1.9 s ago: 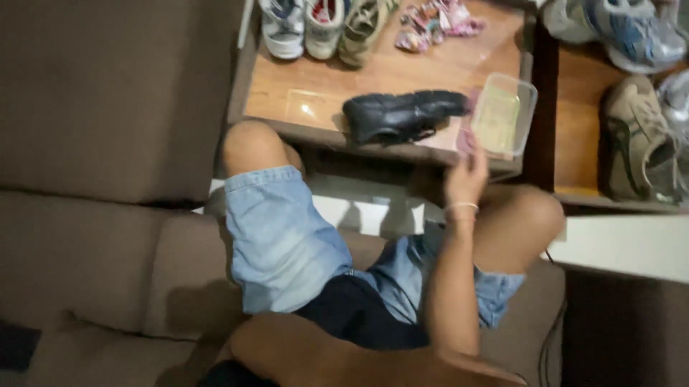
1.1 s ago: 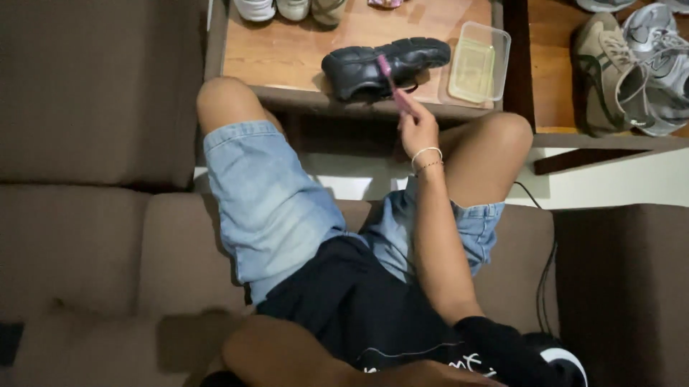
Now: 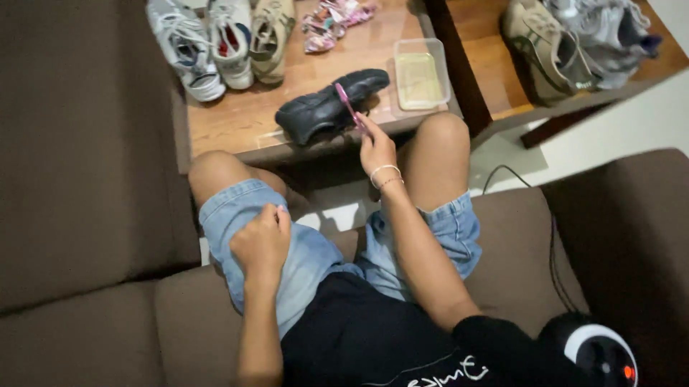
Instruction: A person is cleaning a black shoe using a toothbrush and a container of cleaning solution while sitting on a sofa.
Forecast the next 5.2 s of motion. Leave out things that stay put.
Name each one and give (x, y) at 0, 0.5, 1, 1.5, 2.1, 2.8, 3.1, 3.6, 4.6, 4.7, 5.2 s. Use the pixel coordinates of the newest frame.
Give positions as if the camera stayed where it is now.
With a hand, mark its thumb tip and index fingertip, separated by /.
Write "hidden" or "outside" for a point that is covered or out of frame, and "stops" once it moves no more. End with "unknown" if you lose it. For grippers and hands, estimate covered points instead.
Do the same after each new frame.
pink toothbrush: (352, 111) (337, 132) (362, 111) (416, 106) (357, 115) (351, 110) (349, 111) (333, 134) (419, 102) (412, 82) (334, 131)
left hand: (279, 209)/(273, 225) (282, 206)/(279, 225) (295, 205)/(290, 224) (289, 208)/(286, 226) (288, 208)/(283, 226) (286, 206)/(281, 224) (286, 206)/(282, 223) (309, 142)/(279, 98) (307, 138)/(278, 102) (311, 136)/(279, 103) (307, 140)/(282, 105)
right hand: (363, 137)/(355, 115) (360, 143)/(347, 126) (370, 137)/(360, 117) (422, 123)/(420, 108) (375, 135)/(367, 120) (364, 139)/(352, 117) (362, 141)/(350, 119) (363, 145)/(345, 129) (423, 124)/(424, 103) (411, 121)/(408, 102) (369, 145)/(346, 126)

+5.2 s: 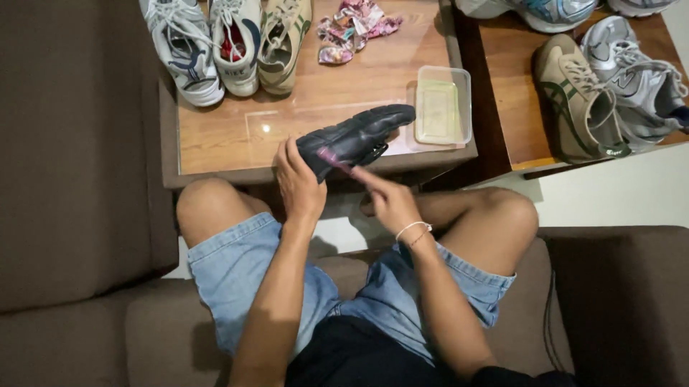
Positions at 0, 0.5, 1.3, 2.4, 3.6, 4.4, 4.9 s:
pink toothbrush: (343, 167) (377, 144) (385, 143) (364, 164) (375, 153) (391, 144) (348, 180)
left hand: (312, 171)/(289, 135) (317, 174)/(289, 135) (322, 174)/(286, 134) (322, 175)/(287, 135) stops
right hand: (379, 186)/(358, 164) (387, 177)/(375, 155) (397, 174)/(389, 153) (385, 181)/(378, 166) (388, 179)/(379, 168) (400, 170)/(393, 160) (374, 184)/(363, 177)

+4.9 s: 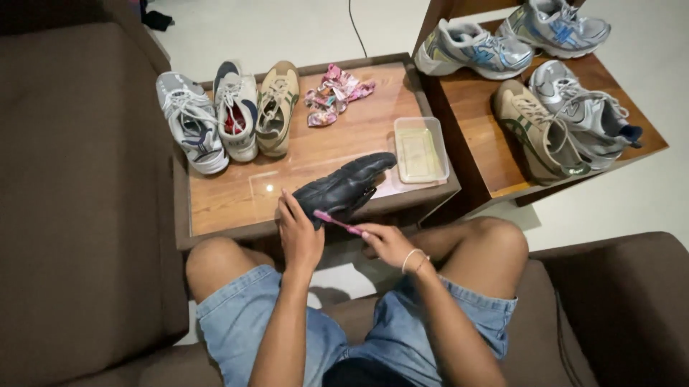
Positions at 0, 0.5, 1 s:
pink toothbrush: (341, 224) (362, 194) (355, 205)

